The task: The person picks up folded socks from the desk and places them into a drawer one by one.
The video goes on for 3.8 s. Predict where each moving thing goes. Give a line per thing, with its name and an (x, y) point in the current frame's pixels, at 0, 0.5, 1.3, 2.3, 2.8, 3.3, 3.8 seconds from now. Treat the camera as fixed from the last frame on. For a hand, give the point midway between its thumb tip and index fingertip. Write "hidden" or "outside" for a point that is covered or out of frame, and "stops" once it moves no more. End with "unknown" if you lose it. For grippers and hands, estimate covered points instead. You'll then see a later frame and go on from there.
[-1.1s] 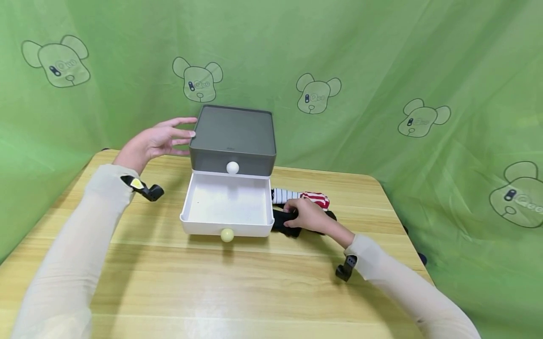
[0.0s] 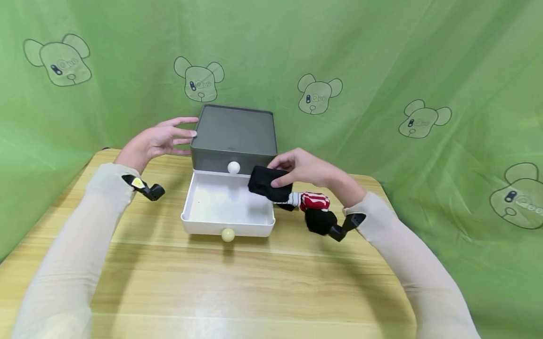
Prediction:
folded black socks: (270, 184) (228, 193) (212, 205) stops
right hand: (283, 180) (244, 189) (226, 199) (227, 192) (254, 179) (311, 185) (334, 207)

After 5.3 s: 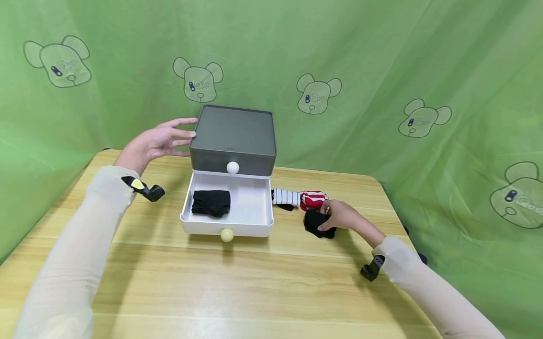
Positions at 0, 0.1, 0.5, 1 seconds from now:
folded black socks: (319, 223) (319, 223) (319, 224) (315, 206)
right hand: (333, 222) (332, 223) (333, 224) (327, 205)

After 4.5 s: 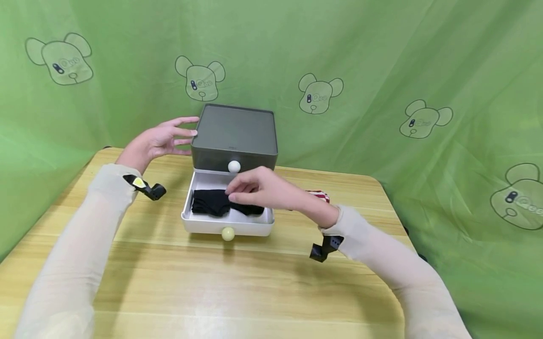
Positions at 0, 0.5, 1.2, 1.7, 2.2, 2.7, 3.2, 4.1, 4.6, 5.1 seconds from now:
white drawer with yellow knob: (229, 206) (229, 206) (229, 206) (229, 206) (230, 195) (231, 189) (232, 183) stops
right hand: (244, 199) (247, 255) (239, 240) (239, 234) (241, 219) (242, 205) (244, 194) (247, 199) (244, 205) (244, 205)

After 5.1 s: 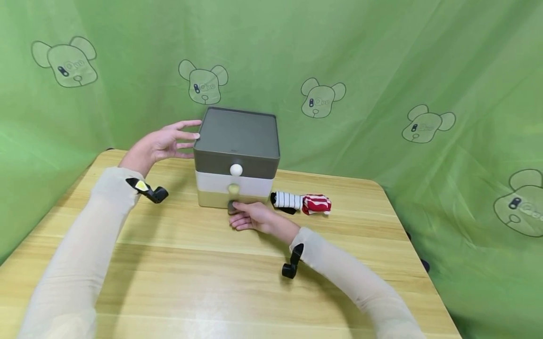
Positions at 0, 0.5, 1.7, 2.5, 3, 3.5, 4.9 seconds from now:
yellow drawer with gray knob: (232, 201) (232, 202) (229, 222) stops
right hand: (245, 208) (244, 210) (240, 251) (240, 261) (240, 266) (280, 201) (297, 204)

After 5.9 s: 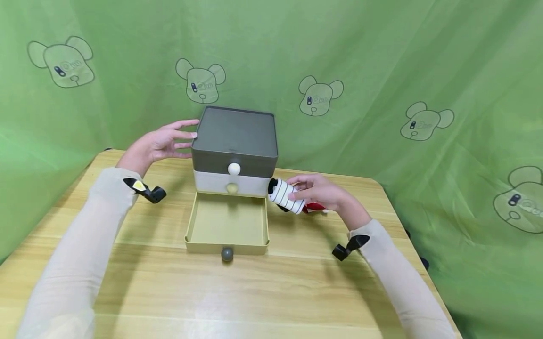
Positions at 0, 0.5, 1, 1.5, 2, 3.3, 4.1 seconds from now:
white socks with black stripes: (287, 196) (251, 213) (224, 220) (214, 225) (211, 223) (215, 219) (215, 219)
right hand: (300, 192) (265, 207) (239, 214) (230, 220) (226, 217) (262, 194) (325, 184)

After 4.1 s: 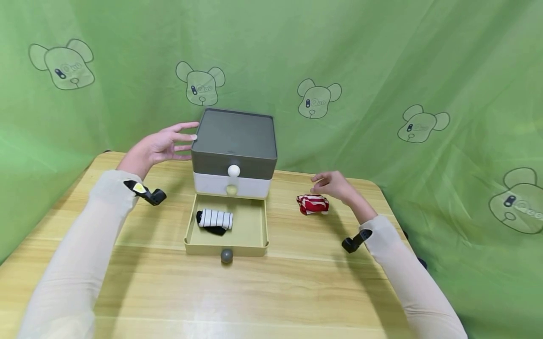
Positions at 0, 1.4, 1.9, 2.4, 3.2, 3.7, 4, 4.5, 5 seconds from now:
red and white striped socks: (313, 204) (315, 207) (314, 207) (305, 199) (265, 212) (251, 216) (247, 219) (247, 222) (247, 224)
right hand: (323, 186) (327, 201) (328, 200) (322, 191) (280, 202) (265, 208) (261, 210) (260, 213) (260, 216)

